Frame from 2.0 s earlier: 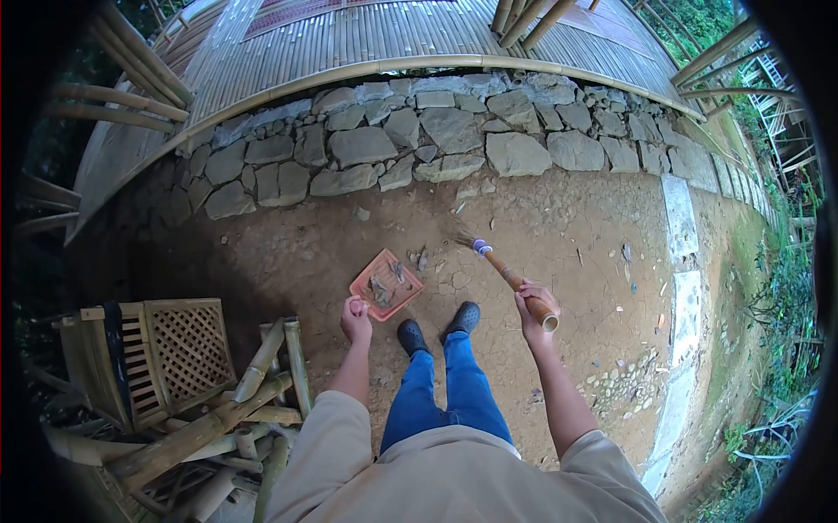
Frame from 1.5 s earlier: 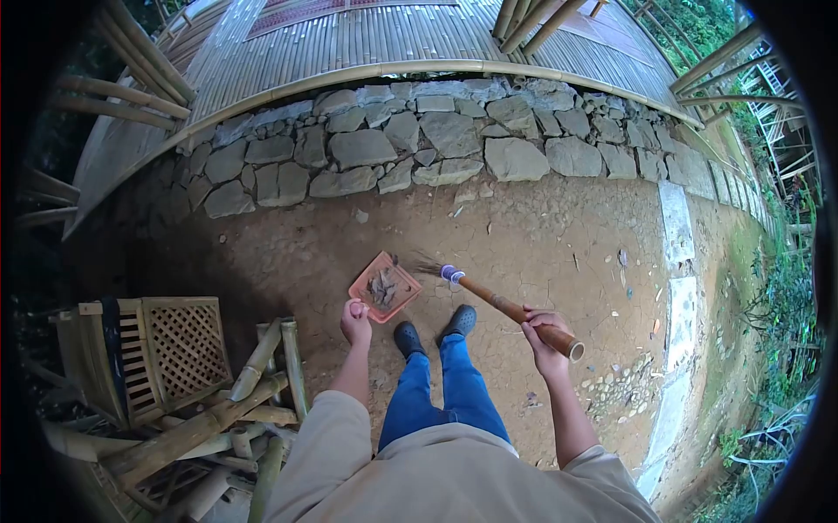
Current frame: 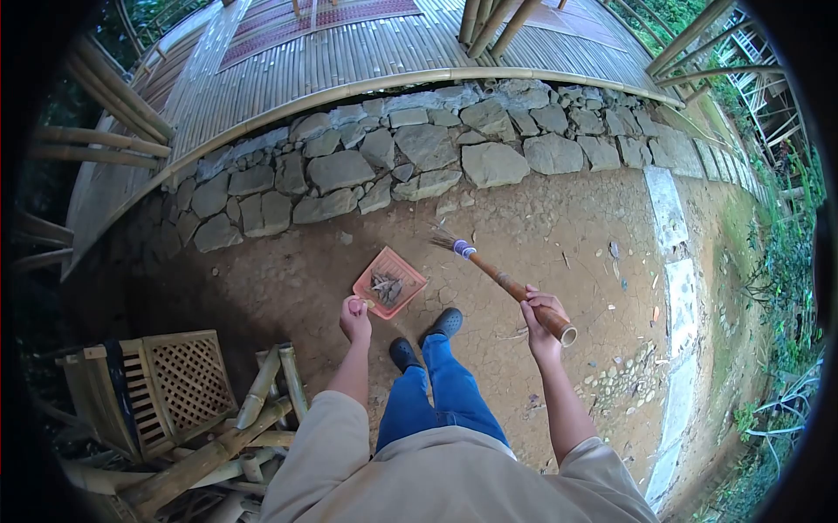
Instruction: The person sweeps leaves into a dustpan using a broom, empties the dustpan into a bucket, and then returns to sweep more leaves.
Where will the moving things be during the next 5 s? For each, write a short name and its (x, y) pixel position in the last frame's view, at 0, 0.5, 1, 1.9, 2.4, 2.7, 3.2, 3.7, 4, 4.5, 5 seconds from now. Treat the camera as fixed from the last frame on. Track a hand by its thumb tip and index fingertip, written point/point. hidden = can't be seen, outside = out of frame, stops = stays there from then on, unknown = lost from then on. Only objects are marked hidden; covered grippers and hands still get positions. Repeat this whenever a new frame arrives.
broom with bamboo handle: (495, 275) (476, 218) (522, 236) (537, 274) (537, 267) (538, 285) (503, 258) (458, 266) (485, 296) (588, 361) (639, 436)
orange plastic dustpan: (389, 284) (400, 255) (412, 257) (424, 263) (438, 265) (439, 264) (402, 266) (377, 271) (387, 274) (457, 305) (531, 362)
pile of dry leaves: (386, 288) (399, 259) (411, 261) (422, 266) (435, 268) (435, 267) (400, 269) (374, 273) (385, 277) (454, 307) (529, 363)
left hand: (365, 304)/(358, 297) (378, 281)/(369, 273) (388, 277)/(381, 268) (402, 278)/(397, 269) (415, 275)/(411, 266) (412, 277)/(408, 268) (370, 284)/(362, 276) (354, 292)/(346, 285) (361, 297)/(352, 289) (420, 314)/(415, 304) (494, 361)/(493, 351)
right hand: (522, 304)/(529, 305) (497, 246)/(504, 245) (547, 265)/(554, 265) (558, 306)/(565, 308) (550, 295)/(555, 295) (563, 316)/(570, 317) (525, 289)/(532, 289) (483, 290)/(488, 289) (513, 327)/(521, 327) (591, 390)/(598, 394) (634, 455)/(637, 459)

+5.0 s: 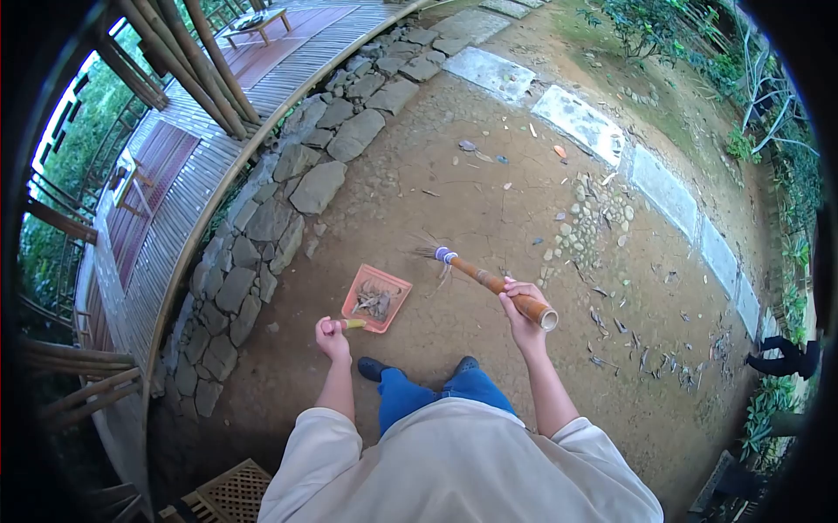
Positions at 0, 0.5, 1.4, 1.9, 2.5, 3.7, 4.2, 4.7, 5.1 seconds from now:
broom with bamboo handle: (477, 275) (525, 271) (467, 291) (482, 283) (452, 303) (517, 197) (493, 133) (447, 120) (434, 113)
orange plastic dustpan: (375, 299) (414, 300) (398, 286) (393, 292) (389, 299) (415, 222) (406, 185) (392, 170) (385, 168)
pile of dry leaves: (373, 302) (410, 302) (395, 289) (390, 294) (386, 301) (412, 224) (402, 187) (389, 172) (382, 170)
left hand: (339, 324)/(329, 318) (380, 320)/(371, 310) (378, 302)/(374, 293) (368, 312)/(364, 302) (367, 313)/(362, 305) (386, 230)/(380, 222) (380, 196)/(373, 188) (375, 184)/(369, 178) (368, 183)/(362, 177)
right hand: (502, 296)/(509, 296) (542, 291)/(547, 290) (495, 314)/(498, 314) (507, 313)/(511, 314) (480, 329)/(485, 329) (558, 217)/(567, 219) (514, 144)/(518, 142) (461, 133)/(463, 130) (463, 118)/(465, 114)

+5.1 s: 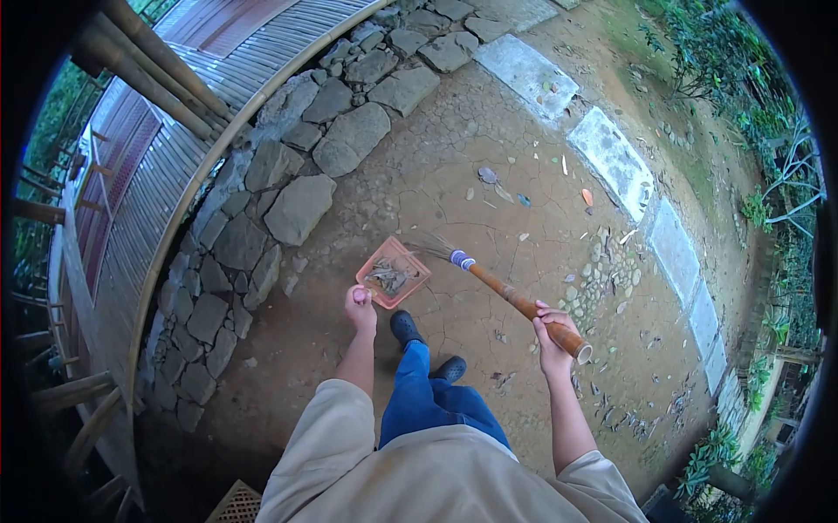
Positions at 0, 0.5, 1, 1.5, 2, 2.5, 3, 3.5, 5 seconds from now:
broom with bamboo handle: (495, 285) (487, 249) (476, 272) (502, 266) (552, 266) (569, 259) (600, 261) (622, 259) (627, 207)
orange plastic dustpan: (393, 273) (385, 262) (380, 258) (398, 262) (420, 250) (461, 238) (478, 239) (504, 234) (507, 193)
pile of dry leaves: (389, 276) (381, 265) (378, 263) (392, 267) (414, 254) (455, 241) (472, 241) (499, 236) (502, 194)
left hand: (370, 294)/(362, 286) (365, 287)/(357, 278) (369, 282)/(360, 274) (372, 283)/(364, 276) (395, 269)/(387, 259) (437, 255)/(432, 244) (454, 252)/(449, 242) (481, 245)/(478, 234) (477, 204)/(473, 191)
right hand: (536, 320)/(542, 321) (517, 285)/(523, 285) (515, 299)/(521, 298) (544, 299)/(551, 299) (573, 300)/(578, 300) (577, 292)/(580, 290) (620, 303)/(626, 302) (630, 292)/(635, 291) (639, 234)/(643, 235)

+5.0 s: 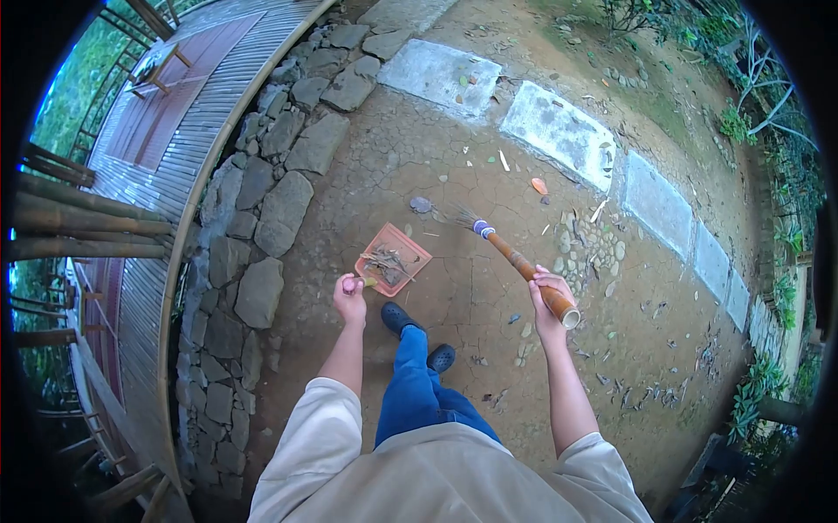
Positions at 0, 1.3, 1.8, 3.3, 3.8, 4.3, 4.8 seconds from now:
broom with bamboo handle: (508, 254) (447, 223) (436, 253) (400, 394) (406, 446) (486, 480) (517, 484)
orange plastic dustpan: (392, 260) (369, 248) (363, 258) (345, 353) (340, 371) (385, 386) (445, 406)
pile of dry leaves: (386, 264) (367, 250) (361, 259) (343, 354) (336, 372) (381, 386) (442, 404)
left hand: (361, 285)/(353, 275) (346, 269)/(338, 261) (345, 280)/(339, 271) (326, 374)/(317, 368) (322, 388)/(313, 382) (361, 399)/(354, 392) (412, 415)/(410, 407)
right hand: (533, 284)/(537, 285) (485, 250)/(491, 247) (456, 285)/(458, 283) (421, 420)/(421, 420) (442, 474)/(444, 474) (504, 502)/(507, 503) (508, 503)/(511, 505)

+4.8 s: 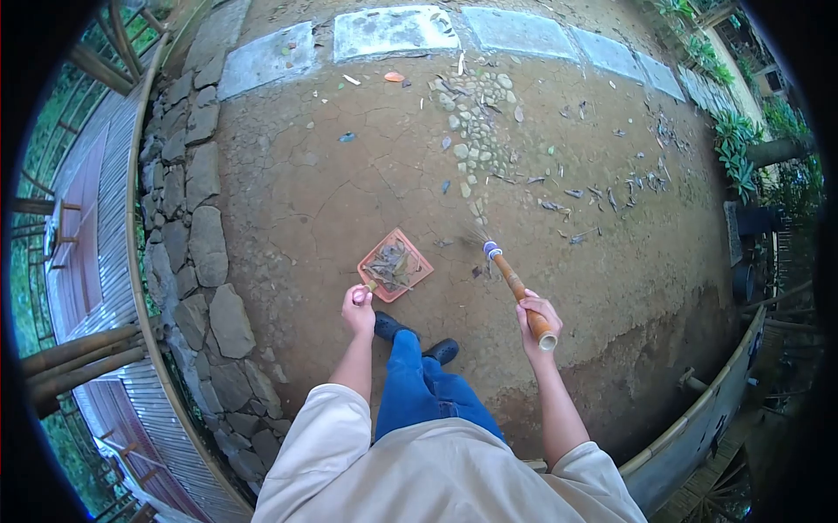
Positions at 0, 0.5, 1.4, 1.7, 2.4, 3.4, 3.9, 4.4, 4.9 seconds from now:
broom with bamboo handle: (508, 275) (544, 319) (555, 347) (560, 363) (538, 319) (571, 357) (555, 202) (525, 164) (562, 123)
orange plastic dustpan: (394, 265) (419, 275) (465, 287) (461, 287) (445, 273) (430, 280) (421, 206) (420, 178) (437, 149)
pile of dry leaves: (390, 265) (415, 274) (462, 286) (457, 285) (442, 271) (426, 278) (417, 205) (416, 177) (433, 149)
left hand: (371, 297)/(362, 288) (393, 302)/(385, 293) (438, 304)/(435, 294) (429, 301)/(426, 291) (419, 291)/(414, 281) (394, 279)/(388, 268) (394, 221)/(388, 212) (392, 196)/(384, 188) (401, 163)/(393, 154)
right hand: (520, 308)/(525, 306) (574, 353)/(579, 352) (559, 379)/(563, 379) (570, 402)/(577, 403) (530, 351)/(532, 351) (595, 391)/(601, 395) (563, 232)/(568, 232) (553, 192)/(558, 187) (587, 152)/(594, 149)

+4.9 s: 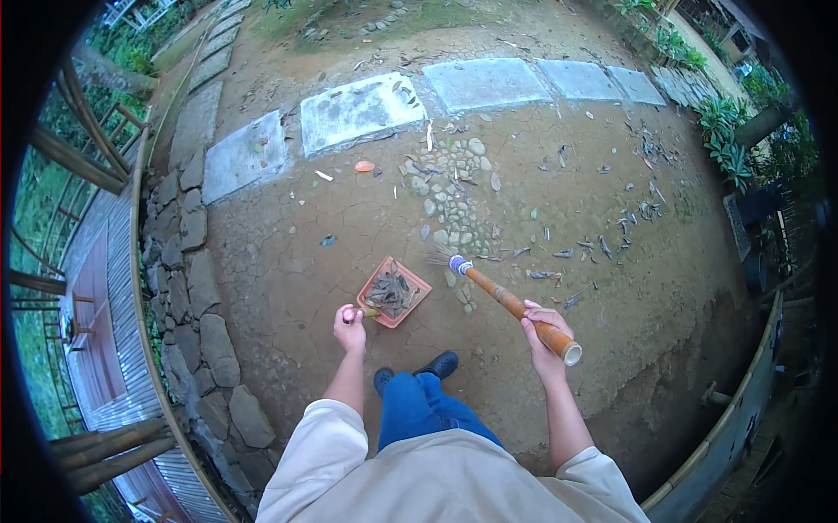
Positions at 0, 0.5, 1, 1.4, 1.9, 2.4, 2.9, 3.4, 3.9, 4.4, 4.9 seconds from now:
broom with bamboo handle: (495, 292) (496, 239) (441, 196) (411, 193) (374, 172) (311, 150) (275, 173) (268, 143) (280, 105) (272, 99) (246, 111)
orange plastic dustpan: (393, 293) (388, 254) (377, 231) (368, 227) (341, 235) (297, 247) (275, 253) (273, 239) (264, 204) (251, 185) (246, 186)
pile of dry leaves: (389, 293) (384, 254) (373, 231) (363, 228) (338, 237) (293, 250) (274, 256) (272, 241) (263, 205) (250, 186) (245, 188)
left hand: (361, 314)/(351, 307) (358, 277)/(349, 270) (357, 254)/(350, 248) (349, 254)/(342, 247) (318, 260)/(309, 256) (284, 275)/(274, 273) (271, 280)/(262, 280) (264, 274)/(255, 275) (254, 232)/(245, 233) (245, 210)/(237, 210) (241, 210)/(234, 209)
right hand: (524, 320)/(530, 319) (518, 261)/(522, 258) (452, 221)/(453, 216) (444, 214)/(446, 206) (422, 169)/(425, 162) (334, 145)/(336, 139) (294, 180)/(291, 175) (295, 126)/(292, 120) (302, 97)/(302, 93) (285, 97)/(283, 94) (266, 92)/(265, 87)

